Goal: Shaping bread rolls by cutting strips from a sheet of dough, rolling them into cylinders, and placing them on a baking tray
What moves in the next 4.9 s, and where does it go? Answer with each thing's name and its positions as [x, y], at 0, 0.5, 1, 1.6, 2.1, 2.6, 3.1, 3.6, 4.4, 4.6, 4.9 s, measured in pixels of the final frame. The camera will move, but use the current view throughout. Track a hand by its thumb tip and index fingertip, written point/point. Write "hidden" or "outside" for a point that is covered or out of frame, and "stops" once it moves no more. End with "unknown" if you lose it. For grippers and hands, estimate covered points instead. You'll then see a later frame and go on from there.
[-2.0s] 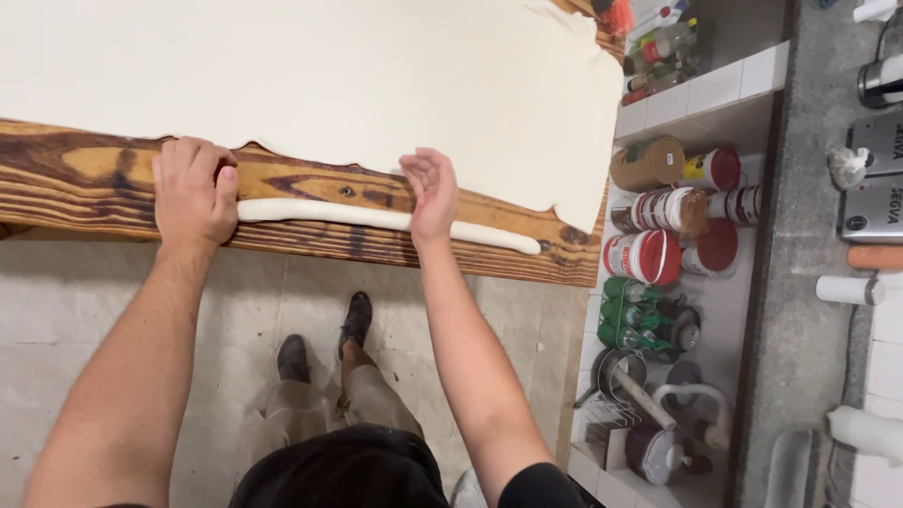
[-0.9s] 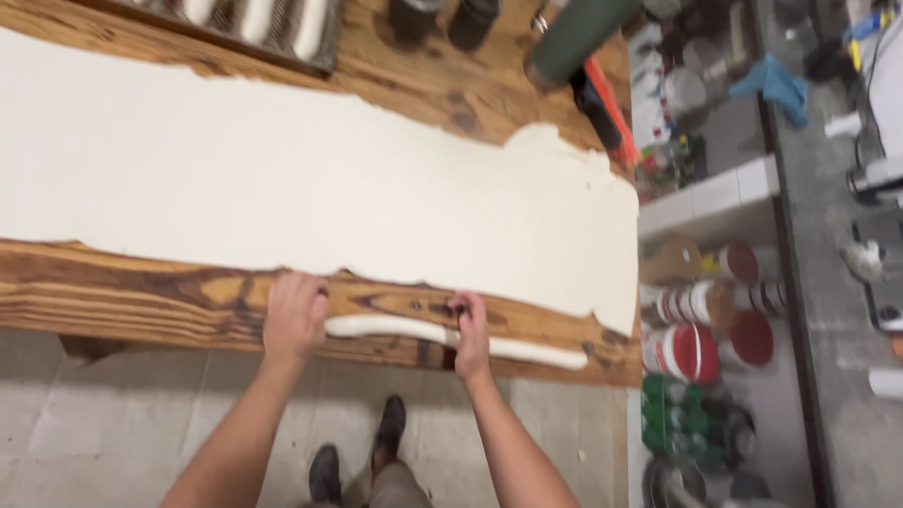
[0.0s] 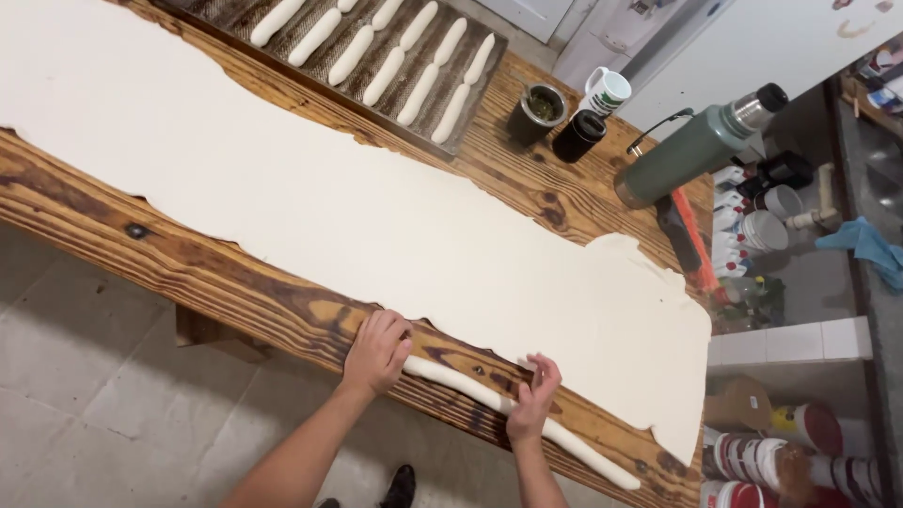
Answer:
longer dough roll: [454, 380] [462, 374] [468, 351] [463, 358] [462, 368] [461, 384] [471, 359] [473, 359] [461, 393] [451, 404] [419, 443]
shorter dough roll: [587, 454] [590, 456] [591, 436] [604, 437] [606, 430] [606, 430] [607, 412] [613, 426] [605, 438] [584, 434] [530, 422]
left hand: [409, 337]/[411, 337] [411, 337]/[410, 324] [415, 336]/[410, 321] [425, 334]/[419, 320] [435, 385]/[440, 351] [464, 419]/[481, 386] [542, 405]/[550, 363] [588, 441]/[597, 396] [461, 403]/[471, 378] [452, 417]/[467, 391] [431, 453]/[451, 438]
right hand: [524, 382]/[537, 357] [533, 392]/[546, 375] [545, 388]/[544, 375] [543, 385]/[539, 383] [505, 427]/[519, 389] [511, 447]/[518, 404] [588, 426]/[593, 390] [621, 436]/[631, 407] [633, 444]/[639, 430] [616, 421]/[605, 412] [578, 396]/[547, 391]

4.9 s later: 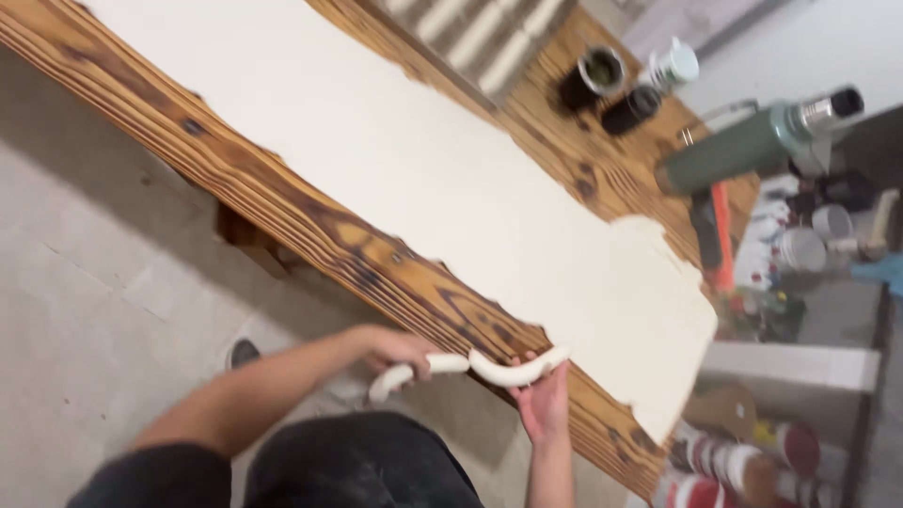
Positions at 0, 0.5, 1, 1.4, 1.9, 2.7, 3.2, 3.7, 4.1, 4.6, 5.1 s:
longer dough roll: [412, 370] [165, 305] [112, 85] outside outside outside outside outside outside outside outside
shorter dough roll: [516, 374] [310, 265] [258, 64] outside outside outside stops
left hand: [421, 380]/[442, 372] [160, 310]/[203, 284] [87, 57]/[152, 68] outside outside outside outside outside outside outside outside
right hand: [566, 361]/[539, 351] [354, 235]/[331, 225] outside/[260, 23] outside outside outside outside outside outside outside outside

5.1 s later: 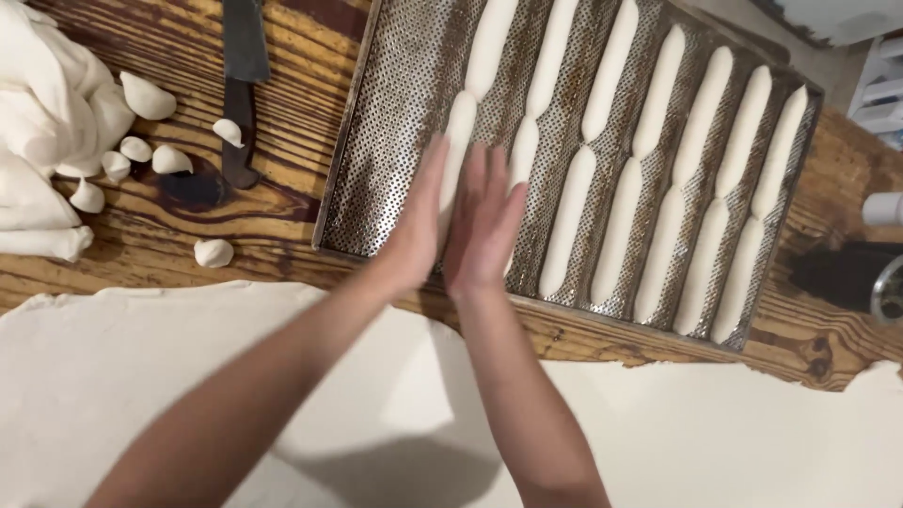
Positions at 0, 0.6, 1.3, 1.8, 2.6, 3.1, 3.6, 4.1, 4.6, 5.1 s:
longer dough roll: [451, 172] [453, 183] [443, 191] stops
shorter dough roll: [491, 42] [491, 42] [493, 12] stops
left hand: [442, 171]/[448, 134] [464, 104]/[467, 74] outside outside outside outside outside/[15, 441] outside/[48, 445] outside/[114, 457] outside/[178, 464]
right hand: [527, 180]/[498, 138] [521, 142]/[498, 104] [557, 8]/outside outside outside outside outside/[89, 447] [127, 497]/[189, 433] [243, 458]/[293, 415] [296, 496]/[343, 452]

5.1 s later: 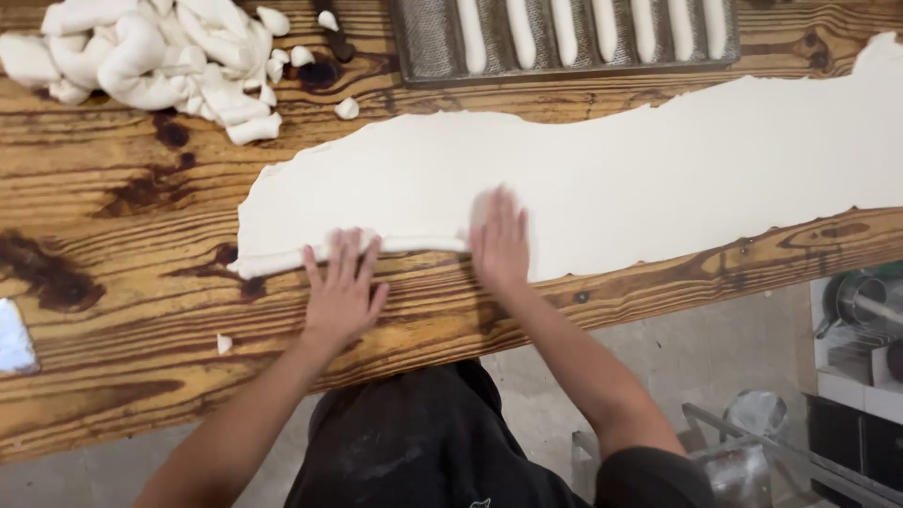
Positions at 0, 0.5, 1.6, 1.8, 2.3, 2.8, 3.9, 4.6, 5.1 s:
kitchen knife with dark handle: [334, 31] [334, 31] [334, 31] [334, 31] [334, 31] [334, 31] [334, 5] [341, 29] [295, 192]
large dough sheet: [578, 195] [578, 195] [578, 195] [578, 195] [578, 195] [589, 173] [519, 180] [554, 189] [541, 196]
left hand: [389, 290]/[387, 244] [466, 294]/[473, 252] [478, 266]/[480, 226] [391, 278]/[382, 241] [404, 293]/[398, 253] [471, 253]/[473, 218] [261, 271]/[233, 268] [268, 263]/[248, 254] [267, 261]/[246, 260]
right hand: [467, 238]/[483, 200] [490, 274]/[499, 234] [570, 211]/[575, 173] [577, 269]/[572, 234] [601, 244]/[599, 214] [573, 226]/[567, 196] [355, 5]/[358, 19] [369, 54]/[371, 11] [329, 203]/[301, 177]

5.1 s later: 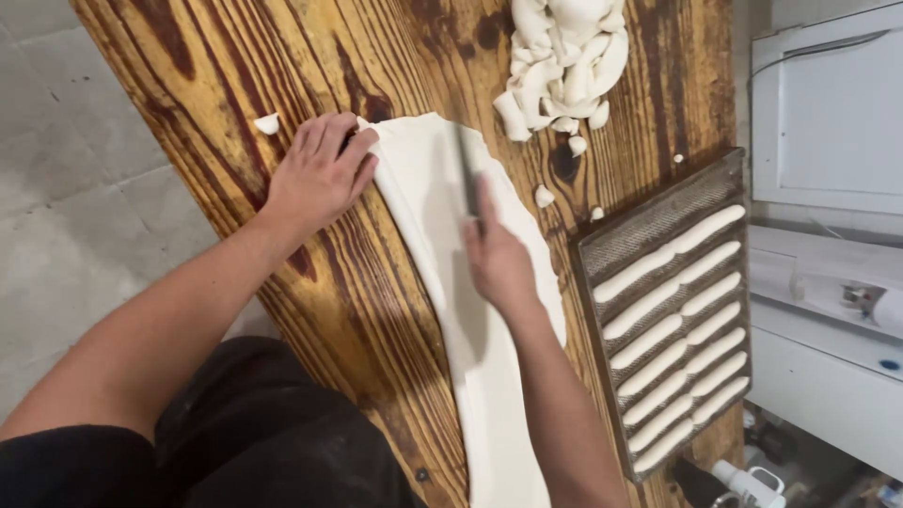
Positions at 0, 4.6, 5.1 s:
kitchen knife with dark handle: [468, 183] [399, 374] [399, 374]
large dough sheet: [494, 395] [523, 443] [523, 443]

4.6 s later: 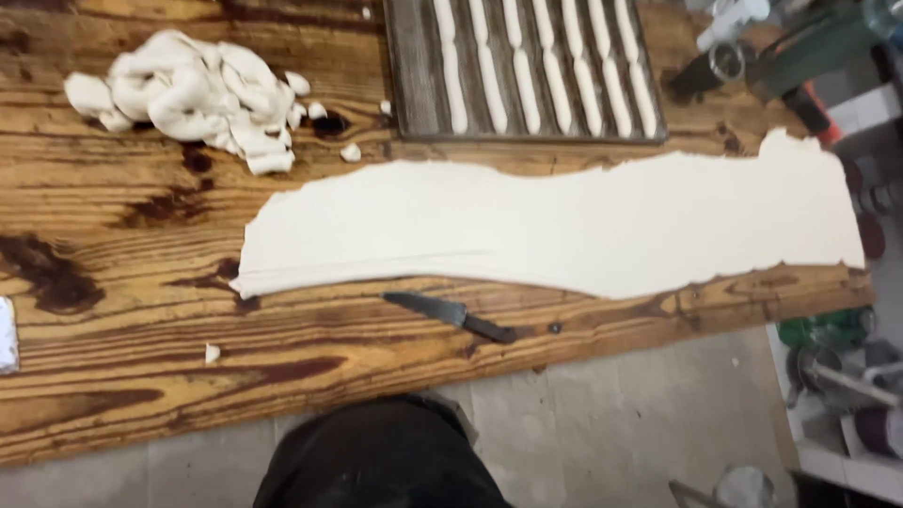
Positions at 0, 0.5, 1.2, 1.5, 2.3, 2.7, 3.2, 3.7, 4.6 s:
kitchen knife with dark handle: [449, 313] [449, 313] [444, 310] [456, 311] [447, 294] [447, 294] [447, 294] [468, 281] [446, 233]
large dough sheet: [557, 229] [557, 229] [557, 229] [557, 229] [549, 238] [549, 225] [535, 214] [553, 212] [570, 218]

